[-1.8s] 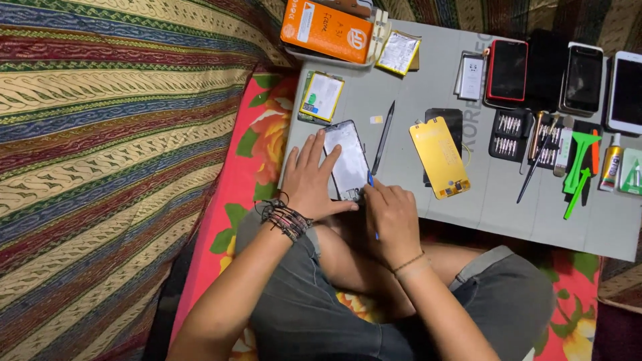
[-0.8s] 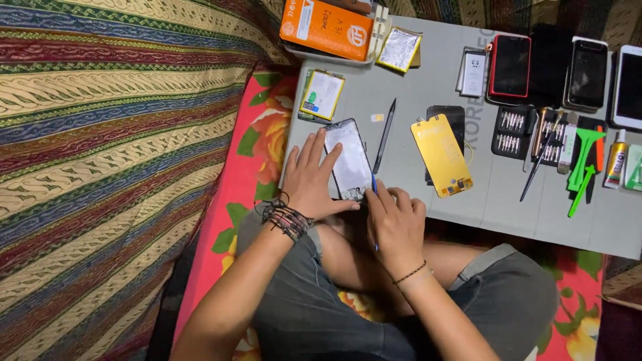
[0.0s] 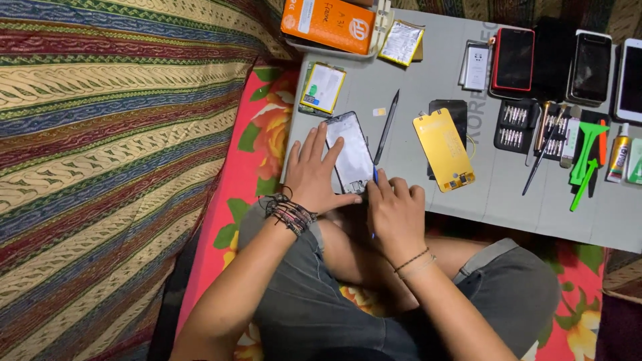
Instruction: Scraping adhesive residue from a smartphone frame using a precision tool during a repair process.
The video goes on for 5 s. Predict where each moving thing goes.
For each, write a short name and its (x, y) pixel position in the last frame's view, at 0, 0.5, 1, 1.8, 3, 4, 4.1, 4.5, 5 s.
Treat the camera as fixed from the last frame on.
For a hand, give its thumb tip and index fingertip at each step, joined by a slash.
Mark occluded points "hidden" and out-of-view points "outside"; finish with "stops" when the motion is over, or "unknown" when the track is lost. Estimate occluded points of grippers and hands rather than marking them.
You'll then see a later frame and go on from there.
black and silver smartphone frame: (350, 152) (348, 153) (349, 152) (348, 154) (349, 156) (338, 165) stops
blue precision scraping tool: (374, 201) (369, 193) (369, 196) (368, 195) (409, 194) (369, 205) (369, 207) (369, 216) (367, 217)
left hand: (358, 199)/(340, 137) (353, 198)/(339, 138) (353, 196)/(339, 137) (349, 196)/(338, 139) (356, 202)/(338, 139) (359, 209)/(344, 151) (355, 208)/(343, 155) stops
right hand: (369, 195)/(369, 180) (364, 187)/(366, 177) (368, 189)/(370, 191) (367, 189)/(370, 192) (398, 190)/(385, 177) (359, 197)/(354, 177) (357, 200)/(352, 181) (356, 209)/(351, 192) (359, 213)/(352, 192)

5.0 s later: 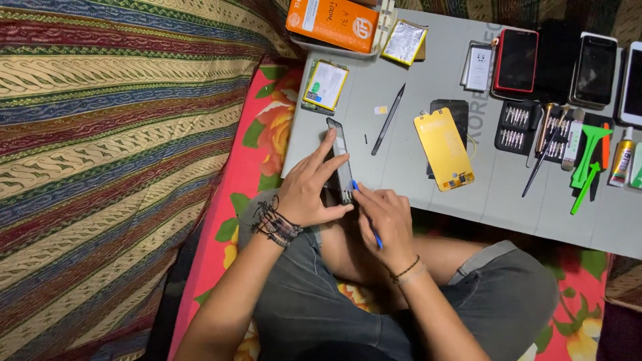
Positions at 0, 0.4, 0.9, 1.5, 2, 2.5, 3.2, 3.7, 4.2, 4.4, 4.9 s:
blue precision scraping tool: (367, 215) (365, 213) (362, 203) (365, 210) (364, 208) (379, 209) (376, 212) (372, 208) (365, 200) (368, 207) (365, 200)
right hand: (359, 211)/(353, 190) (358, 213)/(350, 190) (357, 202)/(349, 182) (359, 210)/(350, 189) (356, 207)/(350, 187) (371, 199)/(363, 189) (367, 204)/(358, 195) (363, 199)/(356, 189) (356, 191)/(351, 180) (359, 198)/(352, 189) (357, 191)/(351, 183)

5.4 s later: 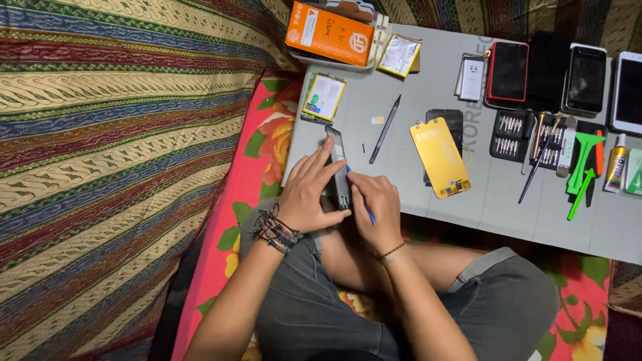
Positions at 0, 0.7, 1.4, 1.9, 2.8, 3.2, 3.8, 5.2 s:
blue precision scraping tool: (361, 196) (367, 210) (369, 211) (364, 202) (363, 183) (362, 175) stops
left hand: (349, 212)/(346, 160) (348, 213)/(338, 147) stops
right hand: (355, 187)/(346, 177) (359, 202)/(352, 189) (360, 200)/(356, 182) (356, 195)/(353, 174) (357, 177)/(352, 156) (357, 168)/(352, 148) (354, 169)/(344, 160) (358, 172)/(344, 170)

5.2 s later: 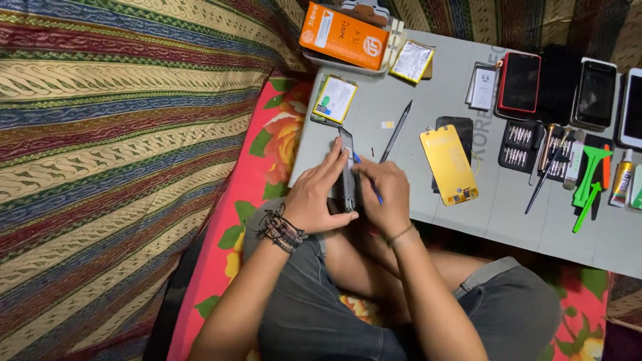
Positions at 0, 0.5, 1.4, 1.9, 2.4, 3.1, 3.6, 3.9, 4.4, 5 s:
blue precision scraping tool: (368, 178) (368, 185) (369, 183) (366, 185) (373, 182) (369, 196) (367, 197) (367, 195) (364, 188) (364, 181)
right hand: (366, 174)/(352, 171) (364, 184)/(352, 177) (368, 182)/(353, 174) (365, 186)/(352, 175) (366, 174)/(363, 161) (362, 190)/(358, 173) (363, 193)/(357, 175) (366, 196)/(388, 155) (365, 188)/(385, 146) (365, 180)/(379, 138)

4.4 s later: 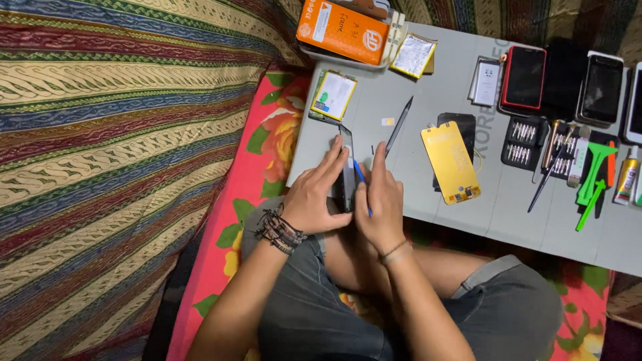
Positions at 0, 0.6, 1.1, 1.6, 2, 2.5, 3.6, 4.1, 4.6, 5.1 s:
blue precision scraping tool: (363, 187) (363, 178) (363, 178) (364, 178) (363, 172) (372, 161) (377, 201) (372, 209) (369, 207) (369, 204)
right hand: (364, 186)/(385, 143) (364, 178)/(378, 135) (366, 181)/(377, 139) (365, 180)/(376, 138) (366, 175)/(368, 135) (365, 162)/(366, 131) (374, 196)/(366, 182) (369, 202)/(357, 191) stops

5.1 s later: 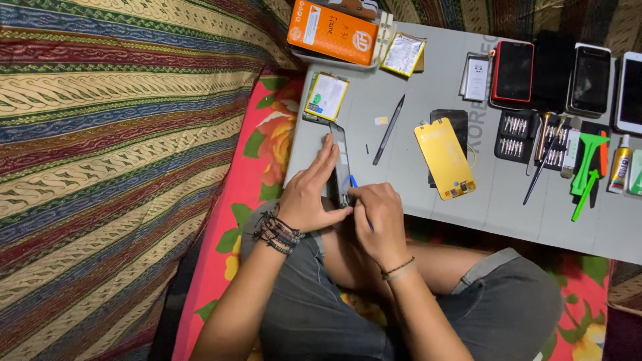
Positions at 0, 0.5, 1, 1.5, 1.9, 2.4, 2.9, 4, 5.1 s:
right hand: (360, 202)/(347, 192) (358, 206)/(347, 202) (357, 201)/(348, 199) (356, 202)/(349, 203) (358, 200)/(349, 200) (360, 200)/(351, 198) (360, 205)/(351, 204) (361, 201)/(351, 200) (363, 204)/(356, 183)

